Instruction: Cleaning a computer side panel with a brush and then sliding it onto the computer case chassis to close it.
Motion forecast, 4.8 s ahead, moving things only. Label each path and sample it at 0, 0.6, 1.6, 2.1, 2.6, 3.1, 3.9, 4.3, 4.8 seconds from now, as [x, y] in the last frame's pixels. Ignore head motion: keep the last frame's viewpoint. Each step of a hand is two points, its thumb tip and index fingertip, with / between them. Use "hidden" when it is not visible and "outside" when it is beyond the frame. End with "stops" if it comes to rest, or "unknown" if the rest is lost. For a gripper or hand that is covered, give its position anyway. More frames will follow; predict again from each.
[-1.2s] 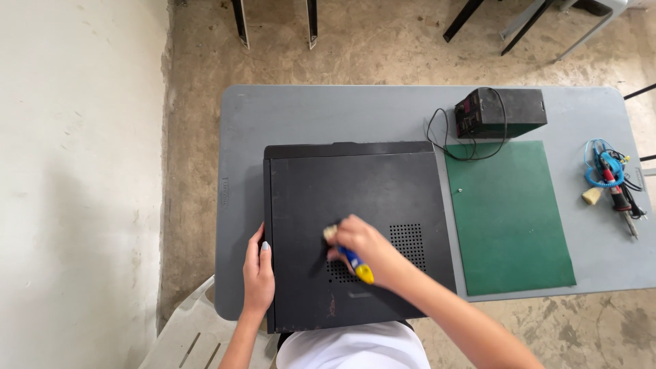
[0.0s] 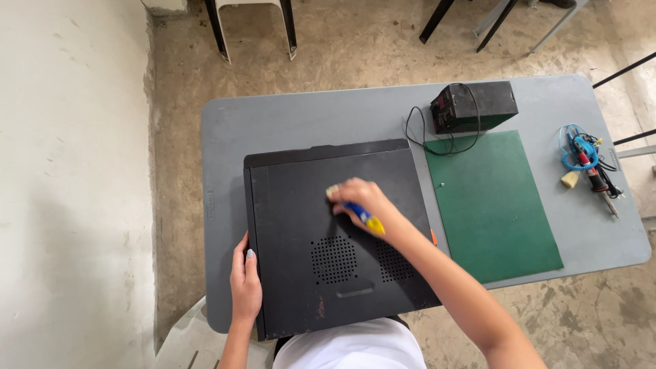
black computer case with red accents: [340, 238] [339, 238] [337, 237] [339, 237] [339, 237] [340, 236] [339, 235] [338, 235] [329, 199]
brush with blue and yellow handle: [356, 210] [402, 239] [466, 296] [428, 156] [416, 146] [415, 135] [416, 164] [418, 161] [442, 136]
left hand: [248, 253]/[247, 233] [249, 252]/[247, 234] [249, 252]/[247, 234] [249, 252]/[248, 234] [275, 254]/[253, 231] [269, 251]/[251, 230] [280, 168]/[258, 167] [275, 173]/[258, 168] [253, 166]/[226, 143]
right hand: [336, 209]/[331, 202] [386, 230]/[377, 230] [434, 301]/[424, 301] [404, 148]/[405, 141] [414, 142]/[413, 130] [397, 145]/[399, 137] [397, 179]/[408, 194] [401, 171]/[412, 195] [417, 143]/[417, 168]

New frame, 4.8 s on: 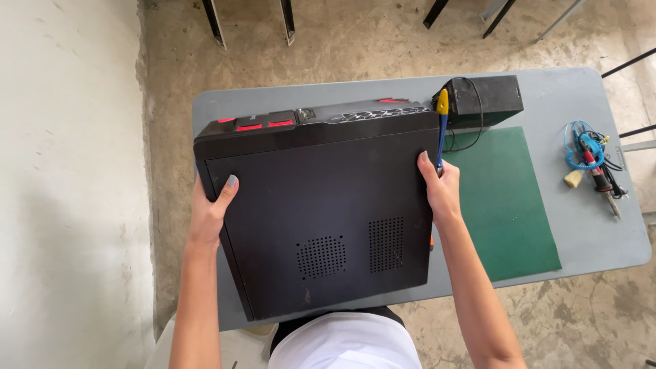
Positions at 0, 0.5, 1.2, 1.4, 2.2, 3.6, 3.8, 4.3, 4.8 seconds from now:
black computer case with red accents: [321, 207] [321, 188] [330, 217] [331, 231] [333, 258] [334, 260] [334, 261] [322, 257] [311, 250]
brush with blue and yellow handle: [441, 141] [461, 158] [475, 233] [479, 255] [482, 270] [495, 269] [495, 269] [478, 260] [462, 252]
left hand: [239, 174]/[212, 147] [232, 202]/[200, 166] [239, 288]/[228, 252] [241, 315]/[209, 281] [245, 342]/[183, 323] [260, 335]/[204, 337] [262, 332]/[205, 340] [254, 331]/[205, 323] [259, 323]/[229, 286]
right hand: [414, 148]/[414, 175] [413, 175]/[424, 185] [433, 250]/[436, 250] [437, 277]/[437, 273] [447, 293]/[452, 253] [480, 289]/[461, 255] [474, 286]/[459, 257] [467, 293]/[467, 270] [425, 285]/[445, 289]

